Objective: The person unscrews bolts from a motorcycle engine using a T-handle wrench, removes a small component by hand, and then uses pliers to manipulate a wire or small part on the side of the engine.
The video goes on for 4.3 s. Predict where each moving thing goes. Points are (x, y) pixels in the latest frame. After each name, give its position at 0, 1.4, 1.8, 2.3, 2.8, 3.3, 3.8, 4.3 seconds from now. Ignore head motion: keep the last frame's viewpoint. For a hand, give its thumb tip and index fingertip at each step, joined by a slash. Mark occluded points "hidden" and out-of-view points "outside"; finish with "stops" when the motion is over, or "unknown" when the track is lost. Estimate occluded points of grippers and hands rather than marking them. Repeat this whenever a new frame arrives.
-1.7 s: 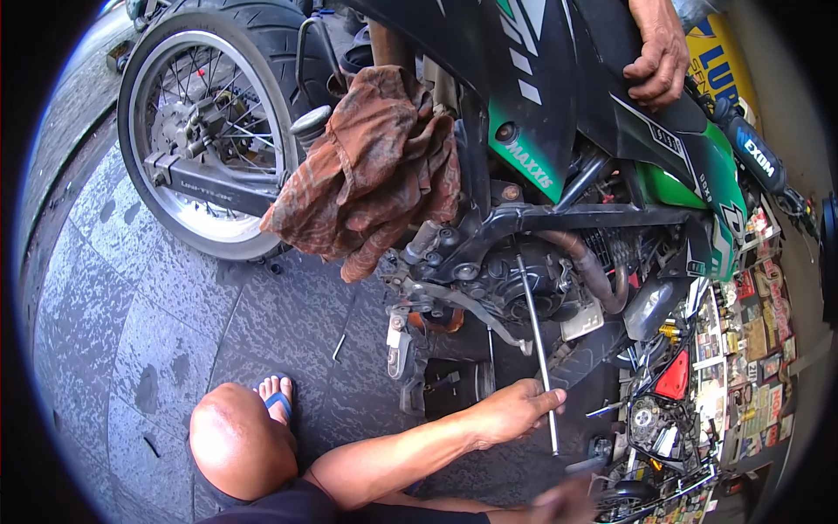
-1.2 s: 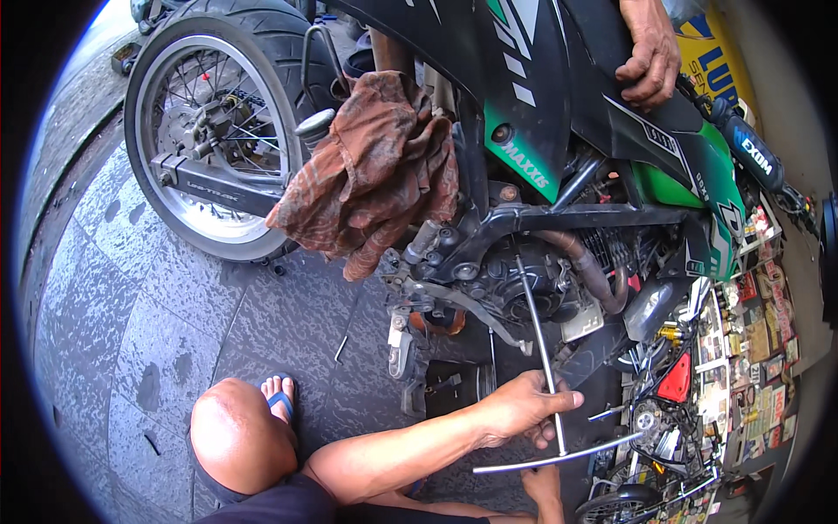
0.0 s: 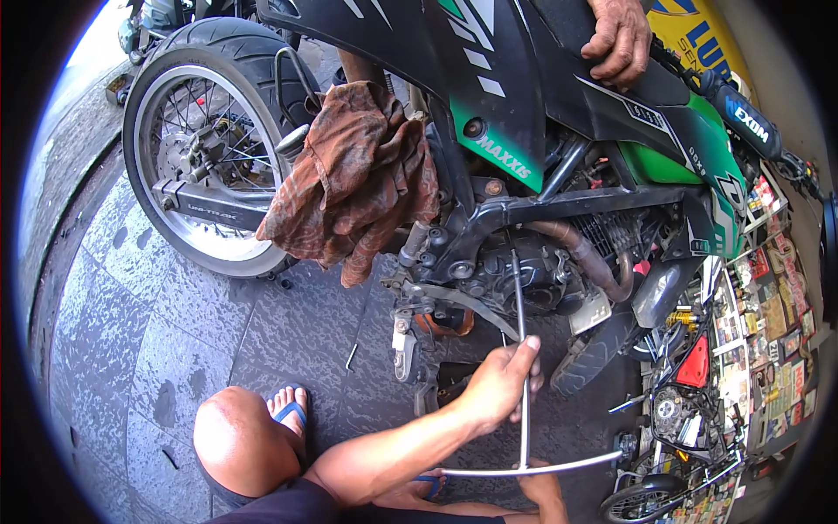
large steel T-handle wrench: (525, 367) (505, 373) (506, 370) (501, 366) (503, 367) (497, 370) (492, 367) (482, 387)
left hand: (535, 334)/(535, 370) (434, 398)/(487, 428) (532, 394)/(531, 427) (536, 394)/(529, 415) (537, 384)/(526, 393) (532, 379)/(521, 385) (525, 369)/(512, 387) (499, 391)/(483, 408)
right hand: (515, 469)/(519, 465) (501, 434)/(523, 428) (472, 497)/(480, 483) (543, 454)/(542, 455) (528, 454)/(525, 455) (516, 453)/(517, 451) (569, 420)/(568, 418) (501, 284)/(507, 266)

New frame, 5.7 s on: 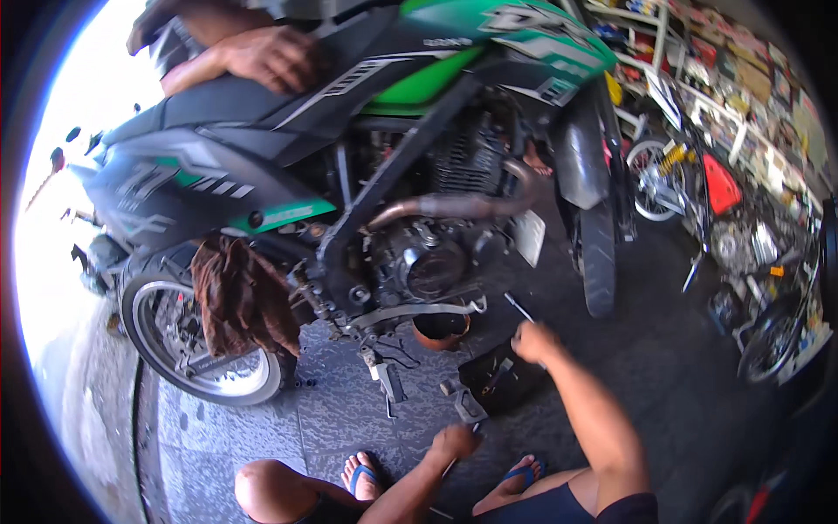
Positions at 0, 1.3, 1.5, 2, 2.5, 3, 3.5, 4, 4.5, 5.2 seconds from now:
left hand: (477, 435)/(466, 436) (397, 265)/(397, 257) (405, 247)/(392, 238) (409, 236)/(408, 225) (420, 237)/(413, 225) (408, 241)/(396, 240) (494, 377)/(480, 365) (473, 388)/(458, 370) (488, 406)/(478, 380) (477, 410)/(470, 380)
right hand: (514, 341)/(520, 339) (486, 352)/(496, 347) (479, 353)/(488, 351) (465, 297)/(467, 302) (486, 360)/(492, 358) (496, 267)/(497, 264) (495, 270)/(500, 269) (501, 334)/(500, 337) (521, 242)/(518, 235) (531, 320)/(533, 327)

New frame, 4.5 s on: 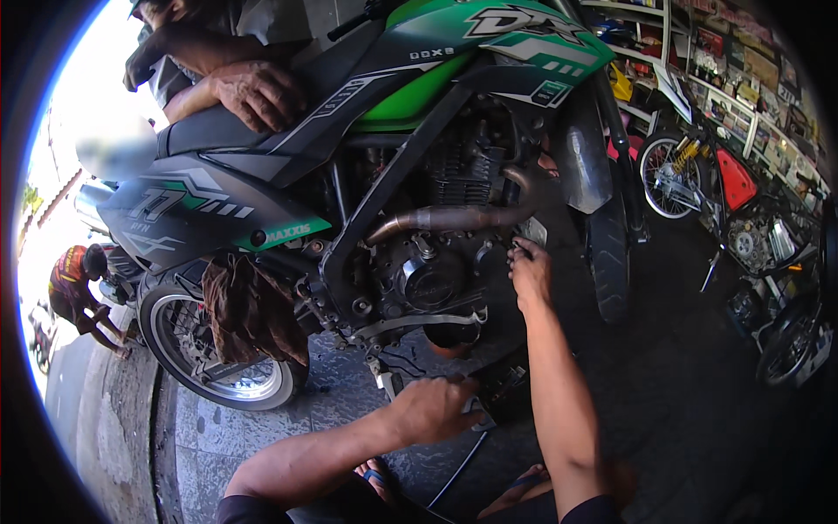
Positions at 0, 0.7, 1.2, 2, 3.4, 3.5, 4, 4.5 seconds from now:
small engine bolt: hidden hidden hidden hidden (461, 236) (468, 234) (483, 237) hidden
left hand: (476, 418)/(468, 391) (463, 422)/(458, 392) (455, 405)/(450, 378) (450, 406)/(444, 380) (463, 413)/(454, 387) unknown
right hand: (514, 248)/(511, 241) (529, 327)/(531, 335) (538, 338)/(539, 339) (534, 299)/(530, 294) (463, 239)/(466, 236) (472, 237)/(476, 232) (495, 240)/(491, 239) (454, 237)/(459, 245)

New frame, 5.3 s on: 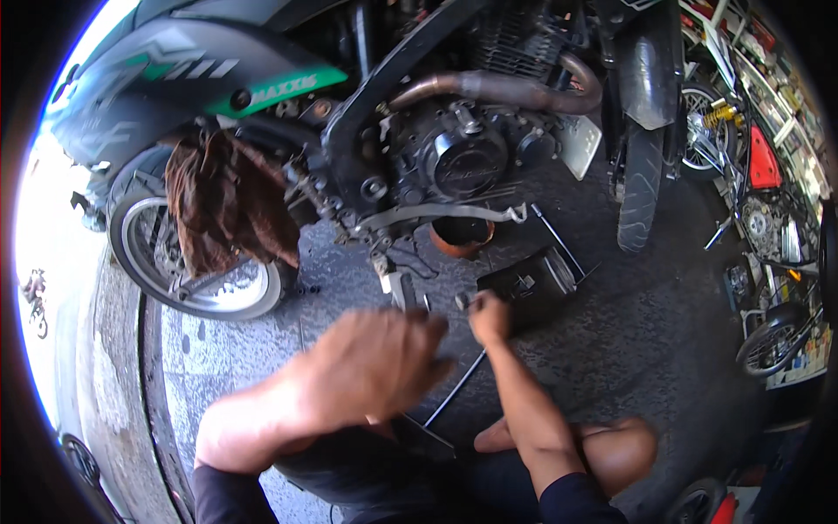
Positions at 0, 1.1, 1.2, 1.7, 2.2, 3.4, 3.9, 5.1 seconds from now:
small engine bolt: hidden hidden hidden hidden (528, 122) (574, 152) (557, 256) hidden
left hand: (444, 367)/(424, 336) (345, 379)/(199, 248) (372, 377)/(234, 203) outside/(51, 288) (371, 444)/(75, 314) (340, 384)/(125, 247) (429, 268)/(414, 229) (465, 242)/(459, 235)
right hand: (475, 299)/(477, 300) (446, 289)/(451, 284) (485, 286)/(492, 281) (530, 140)/(543, 137) (530, 127)/(538, 127) (574, 148)/(568, 159) (558, 256)/(560, 258) (570, 160)/(565, 152)

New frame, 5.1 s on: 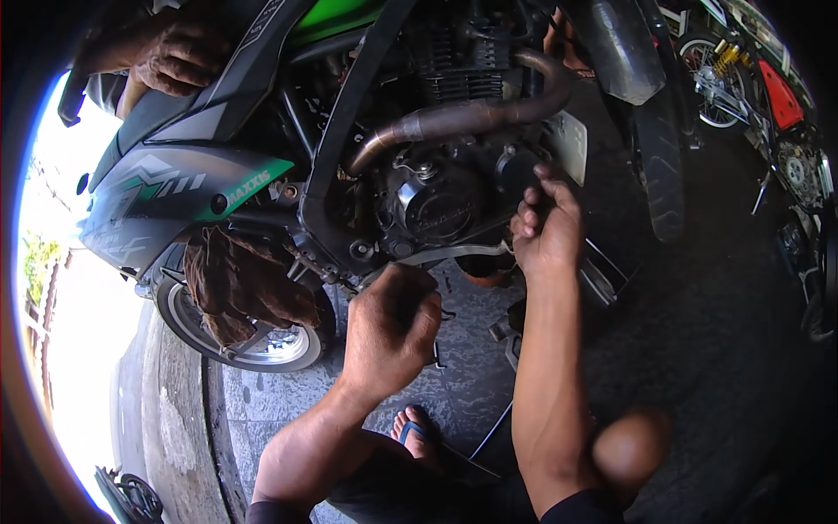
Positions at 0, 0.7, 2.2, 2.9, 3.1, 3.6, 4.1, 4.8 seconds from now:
left hand: (430, 298)/(426, 291) (394, 167)/(396, 173) (398, 178)/(392, 170) (463, 334)/(460, 326) (443, 362)/(441, 352) (410, 354)/(400, 337) (408, 365)/(394, 347) (459, 377)/(447, 363)
right hand: (547, 174)/(541, 166) (442, 179)/(445, 162) (483, 300)/(491, 304) (532, 356)/(538, 352) (678, 348)/(679, 348) (530, 500)/(549, 504) outside (690, 505)/(702, 497)

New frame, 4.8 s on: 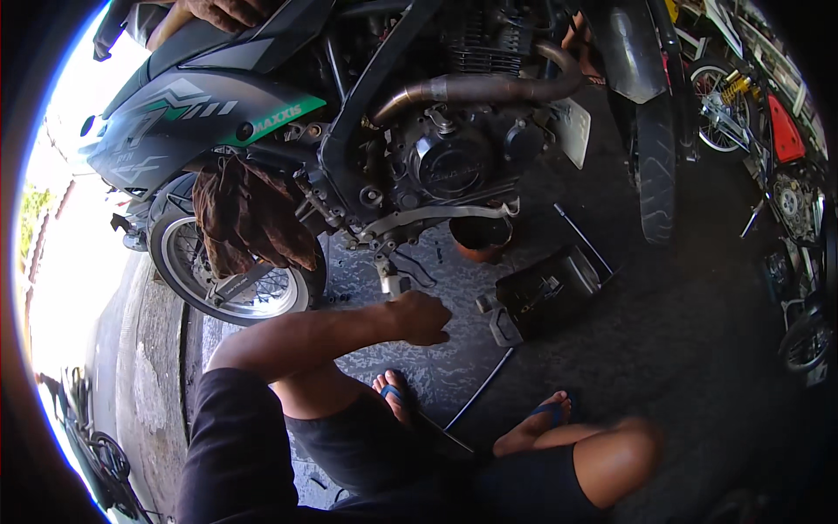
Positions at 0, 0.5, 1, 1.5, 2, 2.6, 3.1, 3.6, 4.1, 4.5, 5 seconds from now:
yellow-handled screwdriver: hidden (511, 163) (495, 149) (490, 142) (503, 133) (511, 141) (480, 139) (500, 140) (489, 139) (485, 140) (498, 137)
left hand: (446, 337)/(435, 322) (508, 166)/(518, 175) (484, 137)/(507, 154) (451, 132)/(445, 124) (448, 129)/(436, 117) (454, 130)/(438, 116) (431, 125)/(423, 117) (443, 126)/(425, 117) (437, 130)/(414, 120) (432, 123)/(414, 113) (434, 121)/(417, 112)
right hand: (659, 503)/(671, 497) (528, 184)/(525, 155) (501, 168)/(499, 138) (496, 155)/(498, 134) (516, 141)/(506, 133) (515, 154)/(511, 135) (490, 164)/(489, 146) (501, 152)/(494, 133) (497, 157)/(495, 147) (498, 162)/(498, 151) (505, 166)/(505, 142)

